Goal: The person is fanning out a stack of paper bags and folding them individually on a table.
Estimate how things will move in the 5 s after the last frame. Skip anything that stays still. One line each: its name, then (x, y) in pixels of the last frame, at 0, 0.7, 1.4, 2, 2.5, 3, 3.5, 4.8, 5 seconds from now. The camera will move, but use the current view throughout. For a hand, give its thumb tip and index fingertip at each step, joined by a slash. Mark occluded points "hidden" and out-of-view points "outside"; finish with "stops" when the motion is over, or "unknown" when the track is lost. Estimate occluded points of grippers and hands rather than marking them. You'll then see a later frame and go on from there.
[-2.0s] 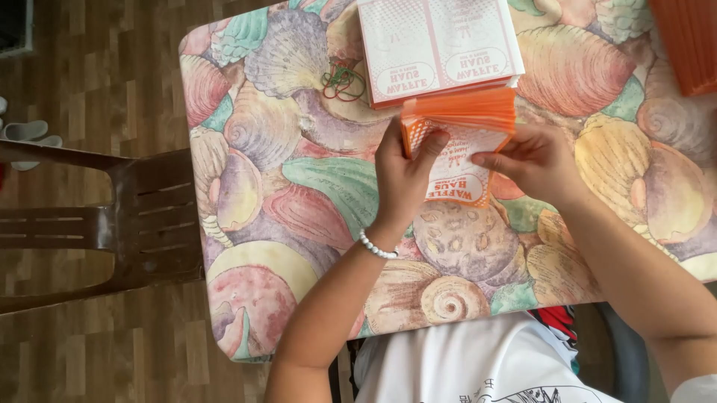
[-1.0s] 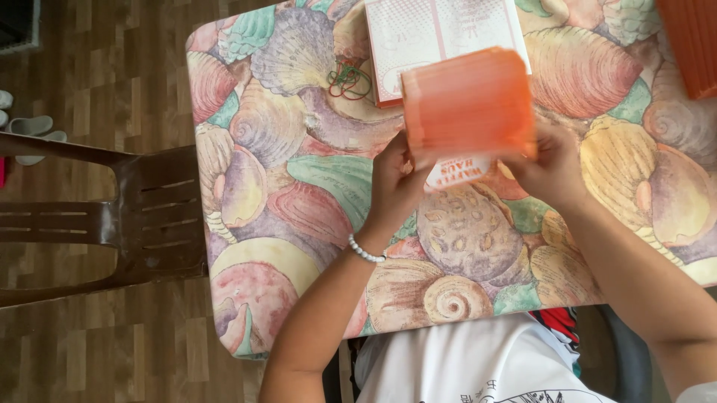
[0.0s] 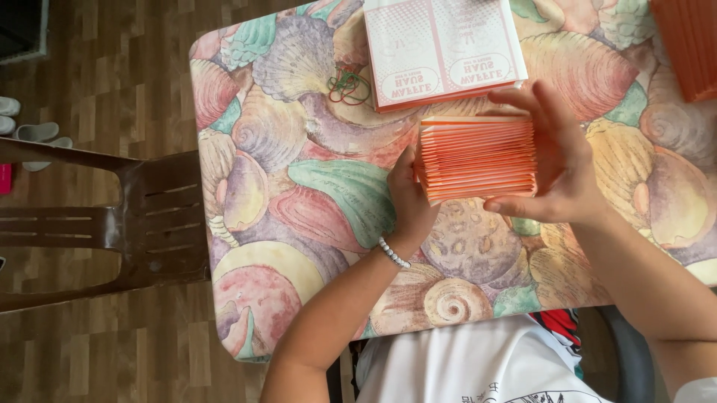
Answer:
stack of orange and white paper bags: (477, 159) (466, 152) (459, 144) (471, 143) (464, 150) (461, 160) (465, 143) (477, 153) (473, 142)
left hand: (442, 158)/(427, 178) (456, 136)/(452, 129) (441, 123)/(433, 92) (433, 115)/(445, 117) (456, 150)/(459, 116) (441, 136)/(443, 124) (460, 170)/(451, 116) (446, 169)/(427, 175) (442, 164)/(424, 173)
right hand: (493, 208)/(539, 83) (487, 154)/(478, 131) (480, 137)/(482, 114) (486, 177)/(495, 111) (492, 136)/(502, 122) (487, 122)/(486, 111) (489, 100)/(494, 98) (464, 164)/(464, 119) (466, 163)/(466, 134)

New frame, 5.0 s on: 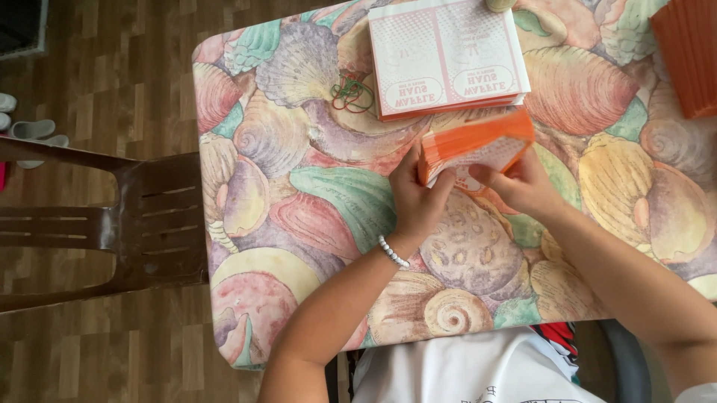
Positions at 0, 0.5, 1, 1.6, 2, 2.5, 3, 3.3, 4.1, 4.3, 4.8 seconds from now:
stack of orange and white paper bags: (476, 151) (478, 168) (474, 165) (468, 161) (467, 162) (469, 162) (460, 160) (461, 159) (465, 161) (469, 166) (463, 168)
left hand: (444, 173)/(427, 182) (460, 245)/(446, 224) (440, 218)/(442, 139) (436, 212)/(446, 133) (432, 212)/(442, 141) (435, 215)/(445, 137) (438, 213)/(444, 141) (438, 214)/(444, 145) (448, 186)/(442, 140) (449, 189)/(441, 144) (450, 190)/(440, 152)
right hand: (468, 172)/(468, 144) (496, 160)/(488, 161) (480, 151)/(489, 143) (488, 197)/(448, 113) (482, 199)/(453, 123) (482, 206)/(447, 115) (449, 177)/(443, 132) (448, 180)/(446, 137) (477, 191)/(468, 134) (502, 194)/(485, 143) (463, 206)/(442, 139)

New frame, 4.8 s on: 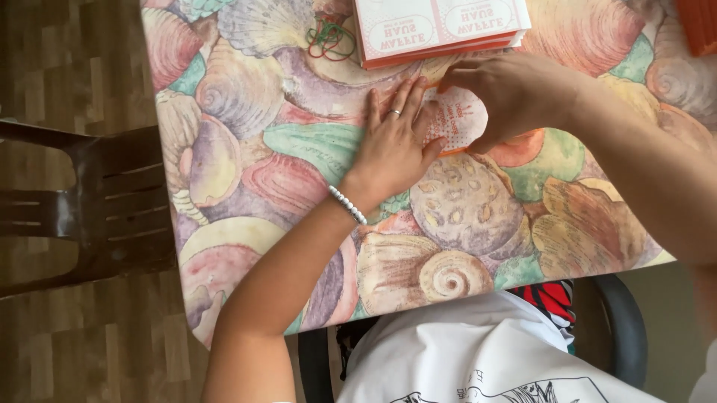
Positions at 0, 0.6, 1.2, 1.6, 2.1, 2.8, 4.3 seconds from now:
stack of orange and white paper bags: (462, 114) (465, 113) (475, 107) (477, 107) (467, 109) stops
left hand: (448, 140)/(435, 99) (431, 168)/(435, 102) (431, 163)/(444, 80) (431, 162)/(446, 84) (431, 164)/(440, 85) (443, 126)/(436, 91) (439, 140)/(436, 95)
right hand: (463, 157)/(438, 84) (474, 154)/(451, 104) (528, 142)/(528, 31) (519, 141)/(540, 28) (453, 120)/(447, 67) (445, 130)/(444, 78) (533, 73)/(541, 89)

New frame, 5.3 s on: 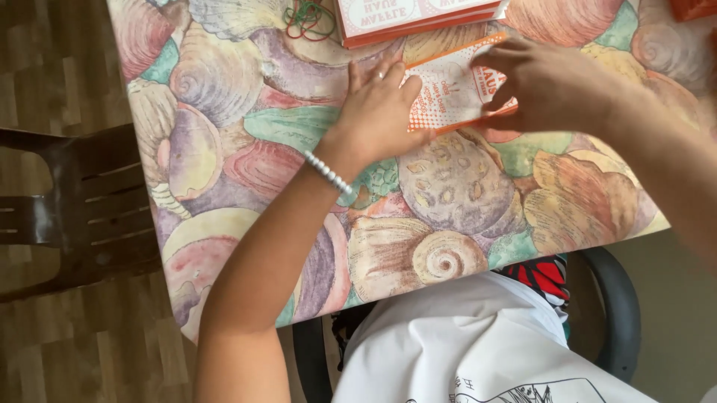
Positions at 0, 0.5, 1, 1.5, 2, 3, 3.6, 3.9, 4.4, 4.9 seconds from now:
left hand: (435, 139)/(417, 91) (410, 145)/(415, 86) (411, 145)/(430, 58) (419, 145)/(430, 63) (416, 147)/(427, 61) (429, 121)/(422, 75) (429, 118)/(420, 73) (429, 120)/(420, 73) (419, 130)/(403, 69) (420, 131)/(406, 72)
right hand: (481, 123)/(487, 116) (485, 124)/(467, 84) (519, 132)/outside (518, 125)/(526, 2) (436, 111)/(429, 63) (516, 115)/(505, 47) (472, 130)/(451, 55) (508, 113)/(485, 42) (513, 107)/(496, 37) (463, 83)/(445, 22)

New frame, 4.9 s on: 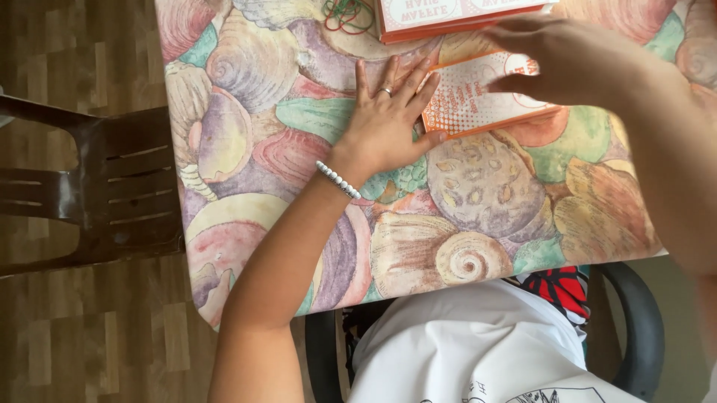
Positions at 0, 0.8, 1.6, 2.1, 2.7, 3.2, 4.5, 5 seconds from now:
stack of orange and white paper bags: (490, 92) (487, 97) (493, 94) (492, 92) (492, 35) (482, 51) (480, 72) (490, 67)
left hand: (449, 133)/(438, 73) (448, 136)/(441, 72) (449, 136)/(435, 64) (450, 137)/(418, 44) (443, 49)/(441, 45) (431, 66)/(427, 50) (458, 122)/(443, 40) (480, 118)/(462, 41)
right hand: (495, 87)/(481, 26) (462, 73)/(464, 53) (453, 80)/(460, 59) (461, 69)/(467, 63) (466, 30)/(471, 24) (531, 61)/outside unknown

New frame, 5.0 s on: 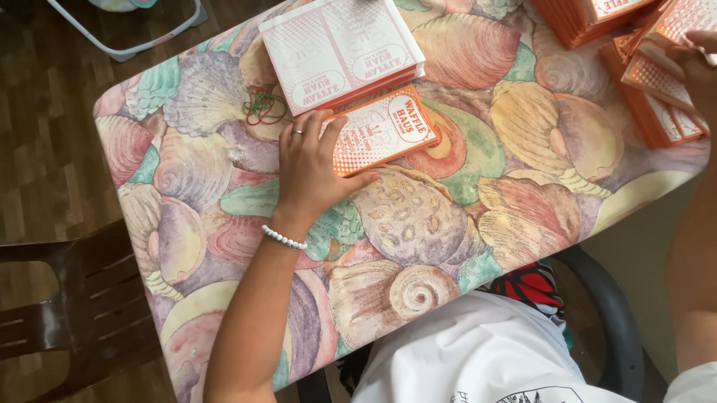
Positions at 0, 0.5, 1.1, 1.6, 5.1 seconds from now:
stack of orange and white paper bags: (373, 134) (322, 160) stops
single Waffle Haus paper bag: hidden hidden hidden (352, 197) (397, 248)
single Waffle Haus paper bag: (670, 65) (600, 90) (389, 171) (442, 173) (473, 181)
left hand: (379, 175)/(343, 121) (402, 176)/(373, 119) (324, 189)/(326, 187) (325, 195)/(330, 196) (399, 236)/(371, 175)
right hand: (677, 43)/(686, 32) (683, 71)/(677, 54) (435, 159)/(437, 82) (480, 139)/(480, 123) (503, 187)/(509, 170)

